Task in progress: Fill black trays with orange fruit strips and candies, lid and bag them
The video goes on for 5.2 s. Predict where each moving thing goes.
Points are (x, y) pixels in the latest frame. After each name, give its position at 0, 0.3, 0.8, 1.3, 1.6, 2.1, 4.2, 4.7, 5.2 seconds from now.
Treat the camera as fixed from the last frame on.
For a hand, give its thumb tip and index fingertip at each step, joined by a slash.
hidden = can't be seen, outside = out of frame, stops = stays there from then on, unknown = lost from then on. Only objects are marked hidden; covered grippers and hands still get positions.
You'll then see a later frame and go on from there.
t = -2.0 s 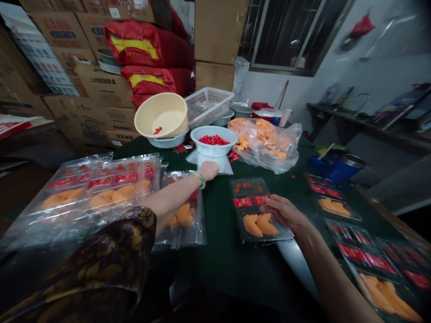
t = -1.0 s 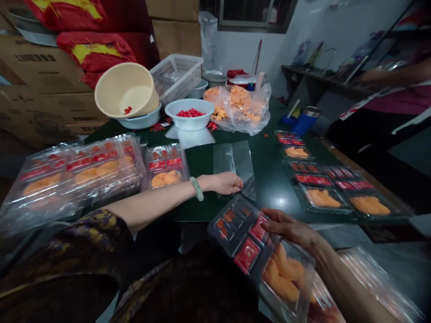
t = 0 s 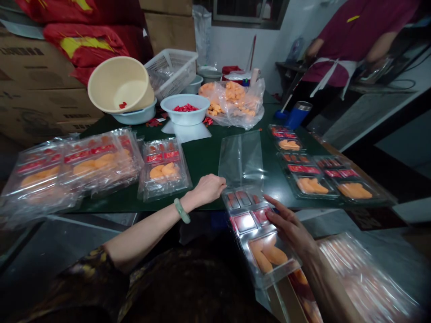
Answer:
lidded black tray of fruit strips and candies: (258, 235) (255, 228) (233, 200) (226, 175) (226, 163) (217, 158) (163, 162) stops
clear plastic bag: (241, 161) (238, 168) (227, 166) (222, 166) (226, 162) (217, 157) (164, 164) stops
lidded black tray of fruit strips and candies: (306, 175) (306, 175) (306, 175) (306, 175) (306, 175) (306, 175) hidden (266, 178) hidden
clear plastic bag: hidden hidden hidden hidden hidden hidden (192, 131) (202, 132) (236, 155)
left hand: (223, 186)/(220, 192) (220, 188)/(222, 193) (217, 188)/(223, 189) (217, 190)/(227, 188) (201, 181)/(204, 182) (210, 185)/(211, 187) (208, 139)/(205, 136) (213, 135)/(205, 140) (261, 176)/(251, 180)
right hand: (267, 213)/(263, 196) (266, 210)/(266, 194) (238, 218)/(238, 191) (231, 193)/(232, 182) (223, 184)/(227, 183) (221, 175)/(225, 180) unknown

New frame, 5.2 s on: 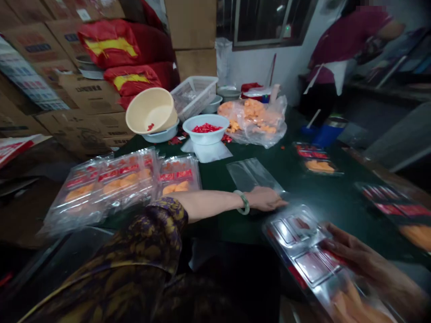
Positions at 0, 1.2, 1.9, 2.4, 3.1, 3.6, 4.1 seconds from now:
lidded black tray of fruit strips and candies: hidden outside outside (312, 316) (285, 279) (259, 231) (259, 231)
clear plastic bag: (255, 178) (273, 201) (267, 201) (269, 179) (273, 235) (238, 192) (243, 182)
left hand: (284, 205)/(272, 208) (278, 235)/(271, 234) (283, 242)/(281, 253) (257, 222)/(251, 228) (245, 230)/(248, 236) (240, 205)/(246, 207) (239, 207)/(247, 204)

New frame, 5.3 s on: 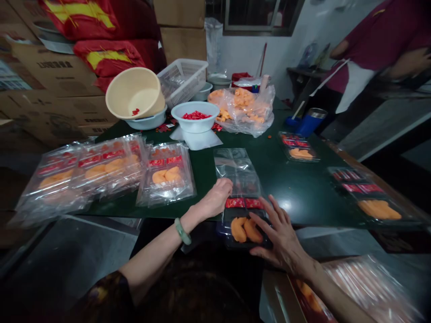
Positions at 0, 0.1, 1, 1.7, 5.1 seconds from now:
lidded black tray of fruit strips and candies: (243, 214) (242, 211) (244, 177) (241, 171) (167, 169)
clear plastic bag: (236, 173) (235, 176) (233, 167) (239, 168) (167, 172)
left hand: (229, 194)/(232, 198) (230, 194)/(233, 198) (229, 195)/(235, 193) (235, 190)/(233, 183) unknown
right hand: (249, 248)/(249, 213) (247, 242)/(248, 213) (239, 190)/(245, 189) (250, 185)/(250, 184) (276, 178)/(279, 176)

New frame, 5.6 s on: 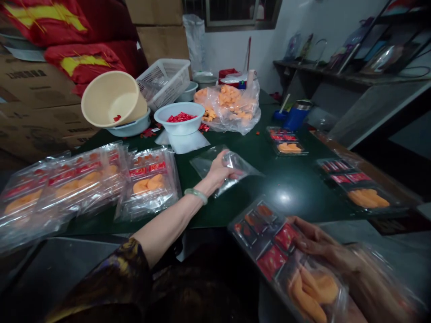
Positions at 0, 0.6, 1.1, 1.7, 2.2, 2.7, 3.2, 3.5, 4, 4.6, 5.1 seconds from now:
lidded black tray of fruit strips and candies: (286, 262) (271, 252) (282, 256) (286, 273) (271, 283) (269, 273) (270, 271) (272, 275) (279, 285) (280, 289) (271, 287)
clear plastic bag: (226, 168) (292, 96) (234, 171) (235, 176) (235, 172) (232, 174) (234, 173) (235, 175) (238, 181) stops
left hand: (239, 172)/(230, 150) (276, 113)/(253, 71) (229, 192)/(227, 173) (225, 200)/(227, 203) (228, 197)/(228, 201) (237, 198)/(230, 204) (244, 193)/(231, 202) (240, 208)/(236, 206) (241, 213)/(237, 206) (234, 202)/(227, 206) (227, 206)/(227, 208)
right hand: (299, 242)/(286, 228) (288, 243)/(276, 228) (291, 240)/(278, 228) (291, 247)/(274, 235) (282, 258)/(271, 244) (276, 248)/(265, 236) (278, 250)/(268, 238) (280, 253)/(270, 240) (289, 263)/(277, 247) (289, 267)/(277, 249) (281, 264)/(269, 247)

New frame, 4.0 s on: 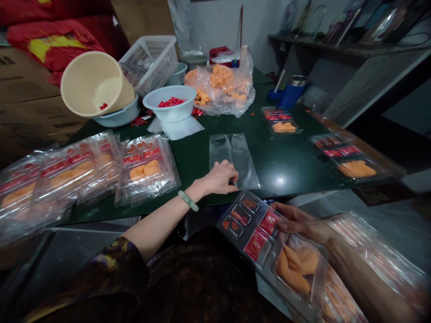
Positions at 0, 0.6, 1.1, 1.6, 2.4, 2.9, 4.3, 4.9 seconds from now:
lidded black tray of fruit strips and candies: (273, 247) (273, 250) (266, 248) (265, 237) (263, 233) (258, 232) (251, 223) (246, 208)
clear plastic bag: (233, 161) (232, 159) (233, 160) (228, 163) (215, 155) (217, 182) (232, 166) (229, 172)
left hand: (237, 191)/(233, 184) (231, 181)/(224, 186) (224, 185)/(224, 187) (234, 189)/(233, 196) (227, 183)/(224, 189) (234, 188)/(234, 195) (220, 175)/(222, 176) (215, 177)/(219, 178)
right hand: (281, 227)/(271, 217) (281, 231)/(271, 218) (274, 228)/(263, 217) (274, 221)/(265, 196) (271, 219)/(261, 197) (271, 215)/(267, 190) (266, 209)/(264, 188) (260, 200)/(263, 186)

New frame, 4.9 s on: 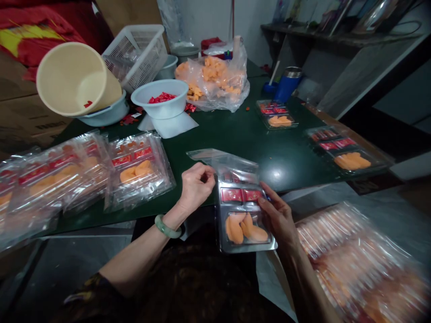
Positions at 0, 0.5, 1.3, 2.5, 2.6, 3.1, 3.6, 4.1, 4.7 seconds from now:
lidded black tray of fruit strips and candies: (244, 206) (230, 195) (225, 194) (214, 177) (210, 173) (213, 164) (212, 161) (216, 156) (209, 155)
clear plastic bag: (226, 170) (218, 170) (206, 168) (211, 165) (207, 163) (212, 161) (212, 161) (216, 156) (210, 156)
left hand: (211, 177)/(216, 177) (197, 179)/(192, 177) (209, 177)/(214, 176) (213, 177)/(218, 180) (211, 176)/(220, 180) (218, 178)/(228, 181) (214, 178)/(224, 184) (208, 191)/(210, 181) (204, 187)/(204, 187)
right hand: (259, 198)/(260, 183) (248, 188)/(251, 183) (216, 168)/(218, 164) (236, 190)/(239, 170) (233, 187)/(237, 167) (231, 179)/(230, 183) (228, 185)/(228, 183) (219, 182)/(219, 186) (219, 177)/(213, 179)

